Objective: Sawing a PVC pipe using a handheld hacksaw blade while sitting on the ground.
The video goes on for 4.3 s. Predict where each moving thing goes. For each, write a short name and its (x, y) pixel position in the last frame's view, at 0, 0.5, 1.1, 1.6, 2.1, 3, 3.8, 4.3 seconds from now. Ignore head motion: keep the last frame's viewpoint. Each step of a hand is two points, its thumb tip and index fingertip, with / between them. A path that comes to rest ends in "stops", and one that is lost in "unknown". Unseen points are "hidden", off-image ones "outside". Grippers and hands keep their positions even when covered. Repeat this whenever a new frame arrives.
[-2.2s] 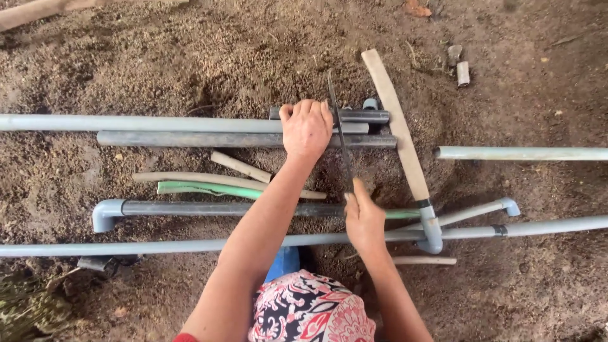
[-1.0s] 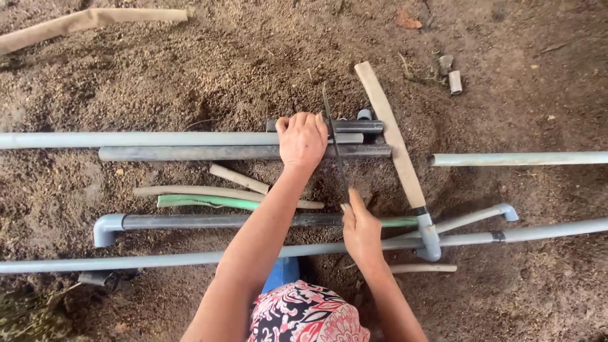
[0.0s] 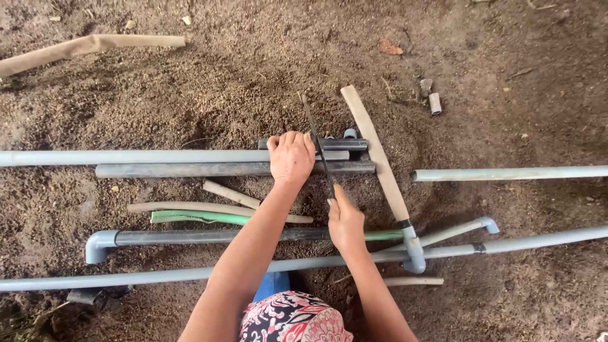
hacksaw blade with handle: (319, 149) (316, 144) (318, 165) (313, 152) (312, 149) (316, 152) (316, 141) (312, 141)
left hand: (306, 132)/(303, 139) (304, 133)/(301, 139) (301, 135)/(298, 142) (300, 133)/(297, 139) (298, 134)/(295, 140) (302, 135)/(299, 139) (318, 159)/(304, 137) (303, 172)/(299, 128)
right hand: (334, 203)/(337, 184) (329, 197)/(331, 179) (329, 224)/(336, 201) (329, 208)/(333, 188) (327, 202)/(329, 183) (326, 205)/(328, 187) (326, 199)/(329, 182) (322, 200)/(325, 180)

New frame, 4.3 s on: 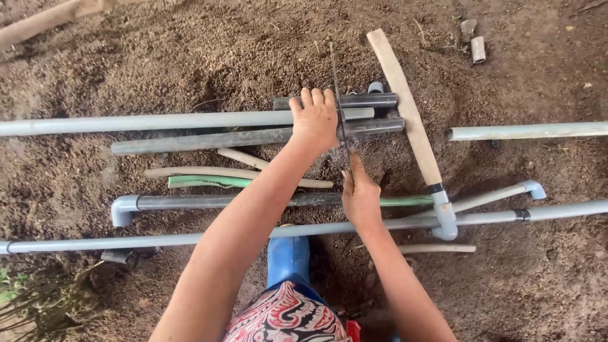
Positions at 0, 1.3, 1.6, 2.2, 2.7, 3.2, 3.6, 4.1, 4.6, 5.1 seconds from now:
hacksaw blade with handle: (339, 106) (341, 95) (340, 94) (343, 94) (349, 115) (348, 145) (348, 140) (347, 138) (347, 119) (345, 107)
right hand: (348, 172)/(353, 150) (346, 163)/(349, 141) (344, 157)/(347, 136) (347, 153)/(348, 130) (359, 186)/(363, 162) (355, 215)/(359, 192) (357, 208)/(359, 185) (355, 203)/(358, 180) (355, 186)/(357, 165) (353, 177)/(356, 155)

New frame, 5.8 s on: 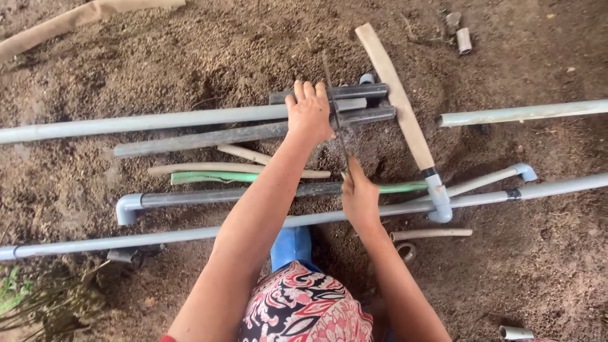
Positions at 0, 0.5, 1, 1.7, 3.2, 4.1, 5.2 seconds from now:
hacksaw blade with handle: (335, 112) (334, 102) (338, 116) (334, 104) (334, 97) (336, 111) (342, 124)
right hand: (350, 179)/(351, 155) (347, 170)/(346, 148) (345, 173)/(345, 152) (347, 167)/(347, 146) (344, 154)/(345, 134) (347, 178)/(349, 156) (352, 189)/(354, 168)

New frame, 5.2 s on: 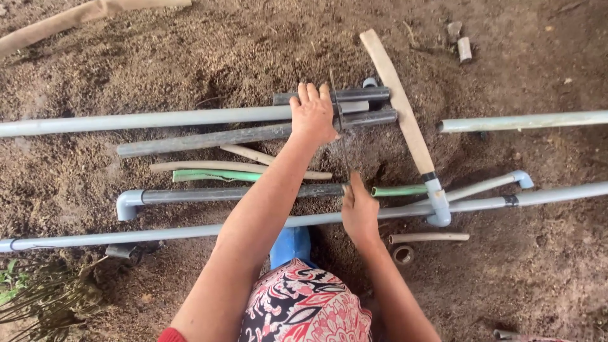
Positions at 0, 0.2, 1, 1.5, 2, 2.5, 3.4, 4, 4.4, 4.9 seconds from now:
hacksaw blade with handle: (341, 125) (338, 113) (337, 110) (340, 113) (339, 119) (340, 126) (340, 125) (338, 106) (339, 108) (341, 114)
right hand: (349, 190)/(352, 170) (348, 178)/(350, 158) (349, 174)/(349, 154) (346, 176)/(347, 154) (346, 185)/(350, 164) (348, 189)/(350, 168) (348, 188)/(352, 166) (346, 169)/(347, 150) (348, 170)/(350, 152) (349, 179)/(351, 157)

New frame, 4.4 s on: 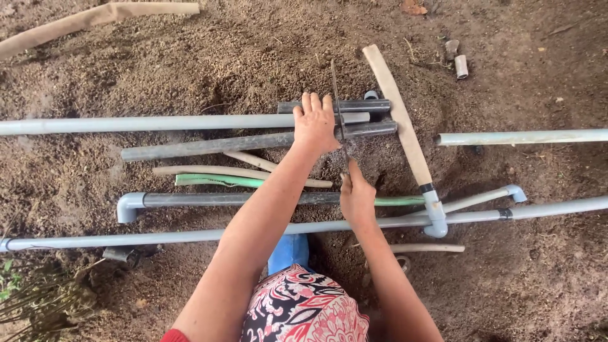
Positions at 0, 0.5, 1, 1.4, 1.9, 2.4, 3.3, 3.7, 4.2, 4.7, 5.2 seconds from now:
hacksaw blade with handle: (340, 118) (342, 123) (342, 135) (342, 136) (340, 134) (340, 110) (338, 111) (338, 113) (339, 121) (341, 135) (341, 131)
right hand: (348, 177)/(350, 160) (349, 187)/(351, 165) (350, 194)/(353, 175) (347, 196)/(352, 175) (348, 193)/(353, 172) (349, 174)/(353, 153) (348, 174)/(349, 152) (349, 177)/(352, 156) (348, 186)/(351, 164) (350, 196)/(351, 174) (351, 192)/(354, 170)

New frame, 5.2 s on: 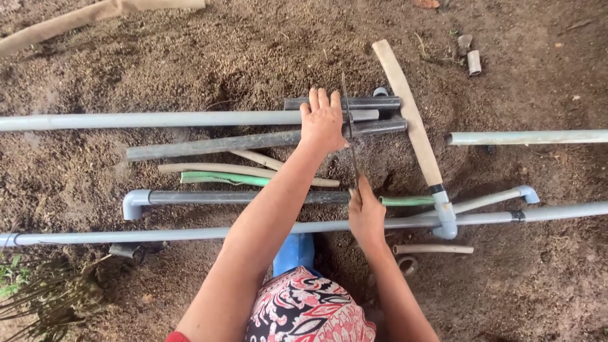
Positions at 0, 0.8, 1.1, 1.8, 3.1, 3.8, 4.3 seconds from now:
hacksaw blade with handle: (350, 129) (349, 129) (350, 133) (347, 116) (349, 116) (350, 107) (350, 102)
right hand: (358, 191)/(362, 169) (355, 191)/(361, 169) (355, 195)/(360, 175) (355, 177)/(358, 159) (355, 178)/(358, 158) (358, 171)/(358, 151) (352, 163)/(356, 144)

